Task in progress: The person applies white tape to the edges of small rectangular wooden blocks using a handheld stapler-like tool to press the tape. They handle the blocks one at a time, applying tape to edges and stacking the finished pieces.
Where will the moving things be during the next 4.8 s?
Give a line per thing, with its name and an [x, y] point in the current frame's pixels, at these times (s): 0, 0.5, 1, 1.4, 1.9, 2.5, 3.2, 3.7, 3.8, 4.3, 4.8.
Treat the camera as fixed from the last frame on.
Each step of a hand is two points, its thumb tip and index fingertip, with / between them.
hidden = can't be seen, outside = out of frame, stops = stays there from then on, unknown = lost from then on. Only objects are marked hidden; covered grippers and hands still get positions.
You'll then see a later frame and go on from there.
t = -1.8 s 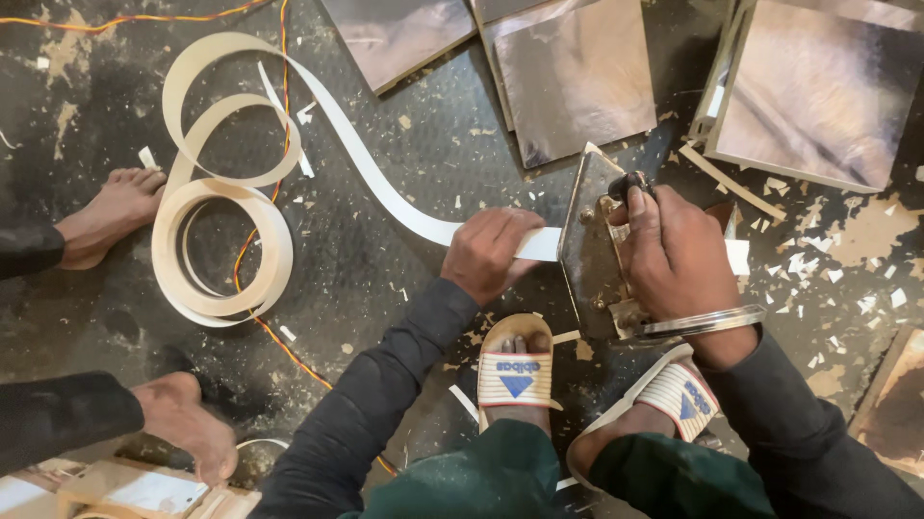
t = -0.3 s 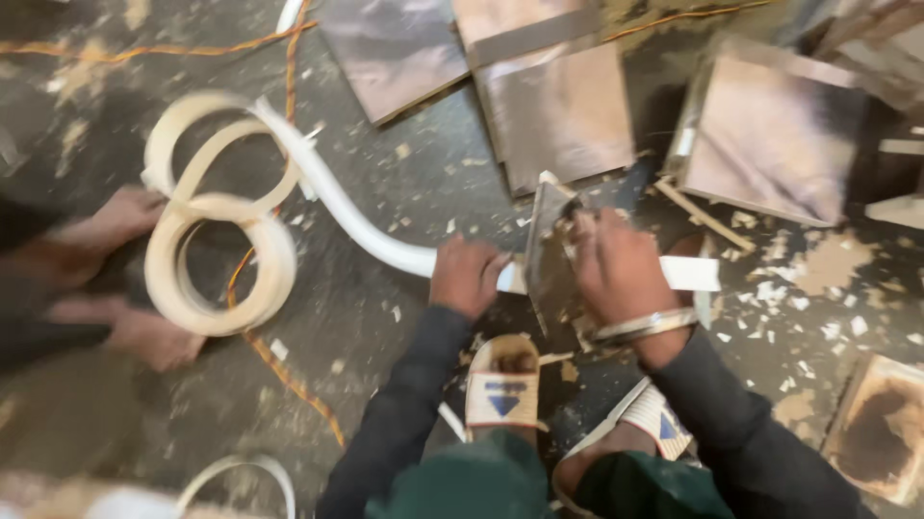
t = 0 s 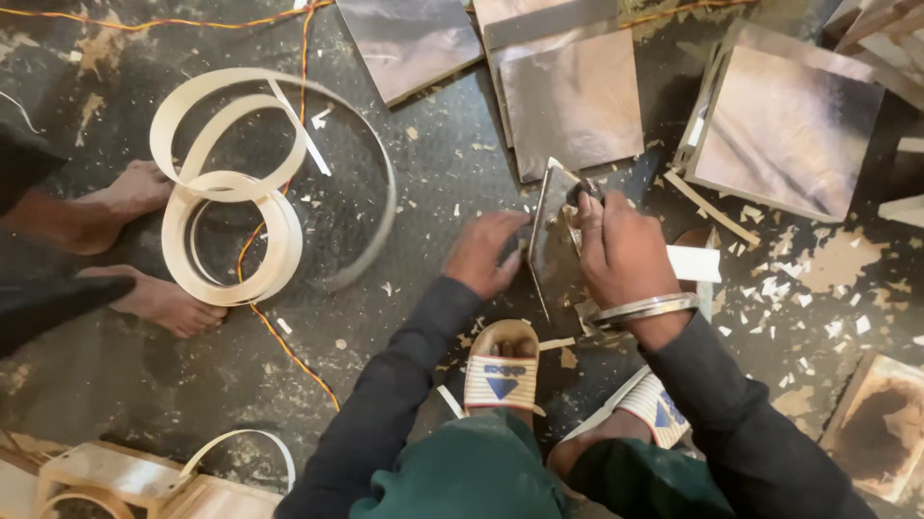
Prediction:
metal clothes iron with black handle: [570, 252] [612, 258] [647, 261] [677, 266] [766, 292] [922, 466] [891, 448] stops
laminated wooden block with white taped edge: [606, 267] [624, 266] [620, 269] [623, 277] [625, 271] [630, 277] [657, 270] stops
left hand: [521, 250]/[530, 212] [537, 265]/[551, 221] [550, 278]/[553, 235] [545, 258]/[562, 238] [541, 260]/[559, 237] [545, 264]/[564, 240] [569, 254]/[592, 235] stops
right hand: [583, 199]/[596, 221] [613, 208]/[631, 229] [650, 216]/[665, 232] [682, 226]/[695, 236] [786, 244]/[787, 250] outside [710, 301]/[735, 259] [706, 288]/[724, 254] [703, 289]/[725, 256] [707, 280]/[728, 257] [697, 296]/[726, 258]

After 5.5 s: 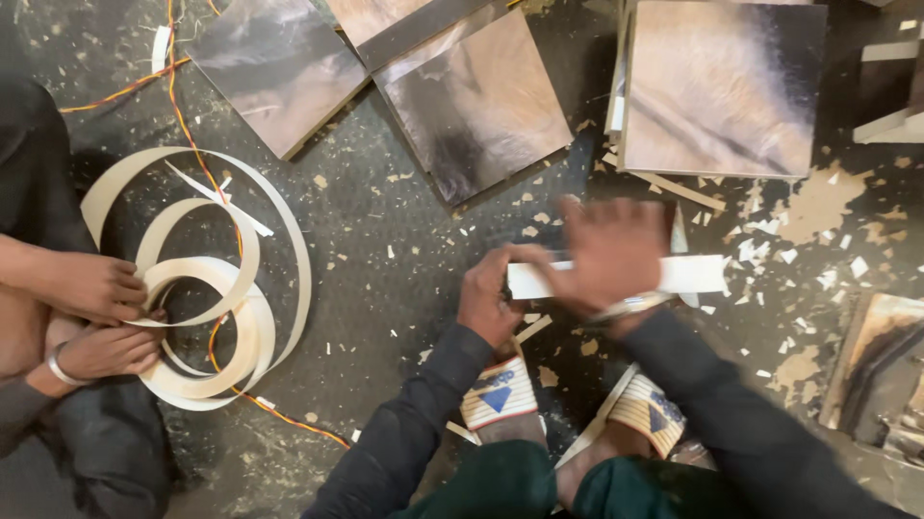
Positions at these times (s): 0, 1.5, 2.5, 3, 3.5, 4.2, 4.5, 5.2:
laminated wooden block with white taped edge: [614, 280] [608, 279] [596, 286] [605, 274] stops
right hand: [519, 252]/[568, 205] [487, 259]/[548, 212] [605, 258]/[628, 200] [756, 197]/[710, 195] [703, 253]/[700, 259] [671, 284]/[701, 284] [702, 251]/[708, 270] [585, 223]/[621, 156]

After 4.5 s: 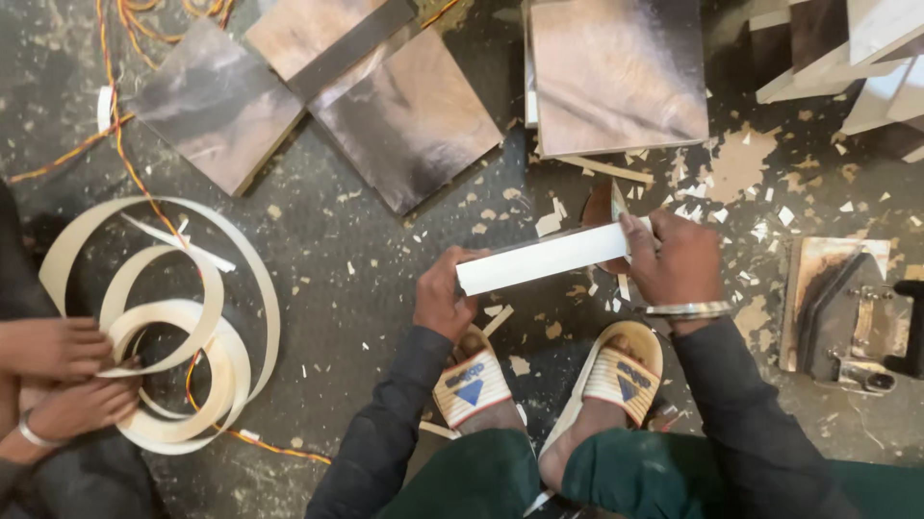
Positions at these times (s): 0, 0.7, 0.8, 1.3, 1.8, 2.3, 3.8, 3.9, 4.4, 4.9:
laminated wooden block with white taped edge: [546, 258] [550, 257] [551, 256] [554, 261] [548, 266] [562, 261] [547, 256] [542, 252] [490, 255] [467, 249]
flat metal trimming blade: [664, 318] [664, 318] [664, 318] [664, 318] [664, 318] [664, 318] [654, 309] [652, 304] [596, 287] [563, 274]
left hand: [480, 274]/[482, 256] [485, 277]/[483, 249] [484, 272]/[480, 242] [482, 281]/[482, 248] [484, 281]/[492, 251] [489, 272]/[489, 238] [476, 277]/[488, 242] [475, 269]/[485, 235] [455, 227]/[463, 194] [461, 204]/[467, 174]
right hand: [633, 223]/[643, 240] [517, 211]/[541, 146] [481, 229]/[509, 159] [446, 255]/[482, 187] [501, 231]/[540, 195] [443, 257]/[497, 203] [639, 320]/[662, 286] [635, 320]/[660, 292] [605, 289]/[608, 278] [573, 271]/[574, 250]

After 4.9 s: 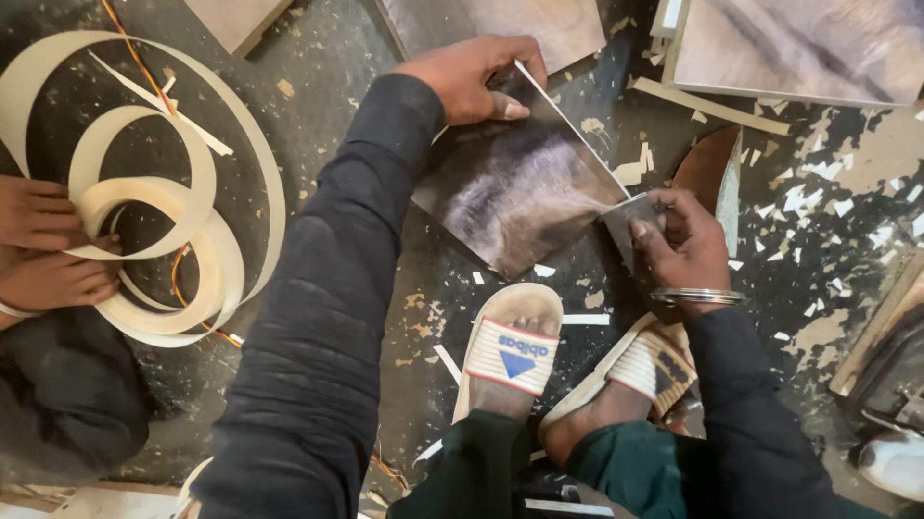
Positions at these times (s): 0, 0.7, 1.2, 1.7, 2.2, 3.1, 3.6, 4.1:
laminated wooden block with white taped edge: [520, 176] [514, 181] [503, 186] [507, 190] [504, 202] [507, 208] [469, 231] [424, 266]
flat metal trimming blade: [635, 234] [619, 233] [595, 256] [605, 218] [592, 248] [635, 178] [650, 220] hidden
left hand: [526, 117]/[543, 76] [517, 123]/[483, 74] [521, 118]/[519, 70] [521, 139]/[540, 87] [531, 145]/[536, 110] [548, 151]/[542, 118] [528, 155]/[504, 127] [413, 225]/[391, 194]
right hand: [636, 227]/[645, 202] [623, 207]/[625, 182] [597, 239]/[599, 219] [595, 208]/[590, 183] [589, 240]/[591, 216] [635, 166]/[644, 153] [535, 192]/[530, 174] [452, 241]/[415, 191]

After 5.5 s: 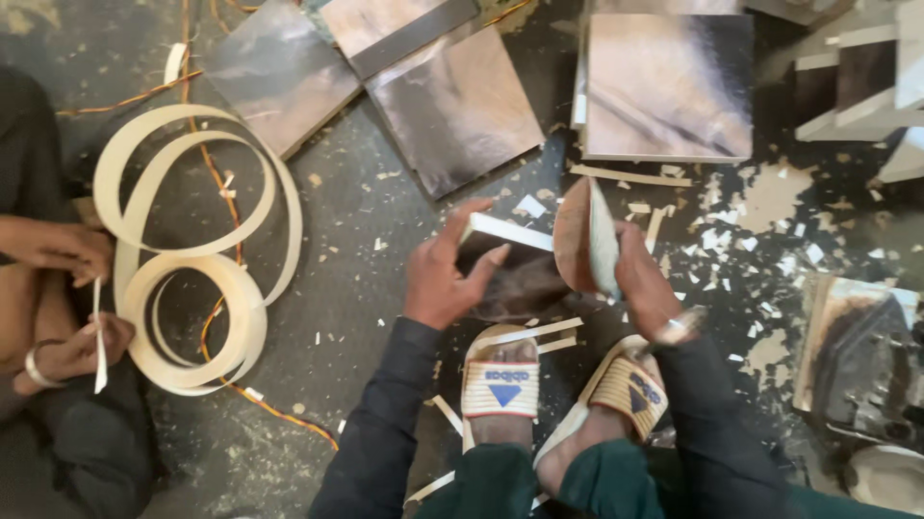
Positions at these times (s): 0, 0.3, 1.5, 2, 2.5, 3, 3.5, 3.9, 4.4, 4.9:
laminated wooden block with white taped edge: [517, 267] [519, 270] [530, 286] [544, 294] [549, 292] [556, 326] [544, 342] [551, 336] [568, 319] [548, 232]
folded brown sandpaper disc: [586, 238] [560, 241] [454, 265] [499, 267] [549, 265] [539, 285] [504, 295] [511, 294] [607, 283] [664, 295]
left hand: [499, 251]/[480, 205] [520, 282]/[504, 234] [514, 299]/[488, 267] [529, 311]/[501, 285] [534, 313]/[507, 285] [561, 338]/[529, 298] [564, 346]/[531, 315] [566, 347]/[531, 313] [558, 326]/[517, 295] [516, 230]/[477, 211]
right hand: [609, 260]/[607, 226] [554, 245]/[570, 191] [478, 285]/[494, 237] [508, 282]/[531, 236] [535, 280]/[548, 241] [564, 290]/[530, 270] [552, 302]/[519, 272] [555, 295]/[516, 270] [611, 272]/[592, 267] [671, 220]/[653, 214]

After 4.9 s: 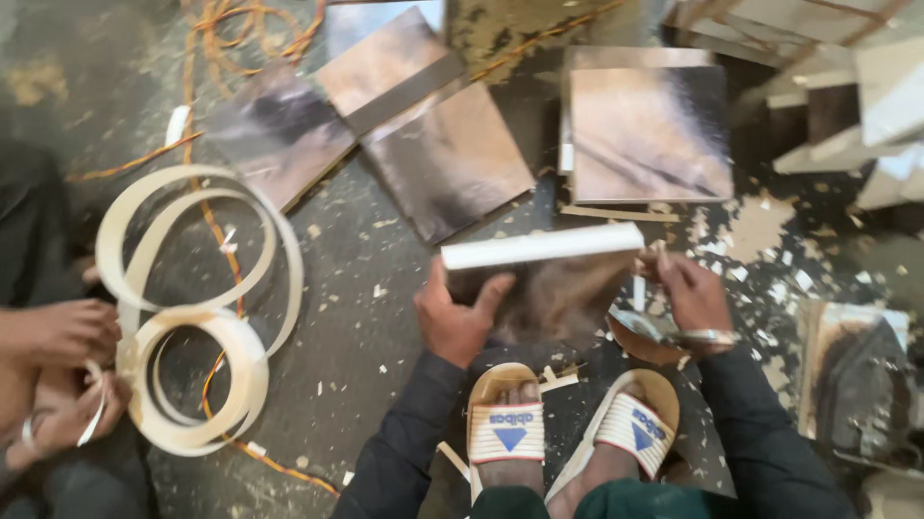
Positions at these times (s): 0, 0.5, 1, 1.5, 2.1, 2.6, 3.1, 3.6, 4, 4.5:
laminated wooden block with white taped edge: [546, 281] [710, 135] [650, 130] [650, 118] stops
laminated wooden block with bare edge: [450, 161] [450, 161] [450, 161] [450, 161] [454, 160] [466, 182] [518, 265] [606, 299] [584, 307] [608, 279]
left hand: [514, 278]/[475, 259] [659, 122]/[649, 44] [589, 218]/[601, 161] [592, 185]/[594, 148] [442, 199]/[365, 177] [446, 230]/[417, 232] [447, 299]/[441, 282] [601, 376]/[616, 380] [553, 321]/[534, 302] [424, 284]/[392, 254]
right hand: [664, 256]/[646, 249] [749, 195]/[745, 160] [682, 210]/[687, 157] [688, 192]/[711, 154] [545, 189]/[572, 135] [478, 193]/[510, 143] [541, 273]/[551, 235] [618, 322]/[639, 266] [588, 303]/[562, 276] [637, 289]/[636, 260]

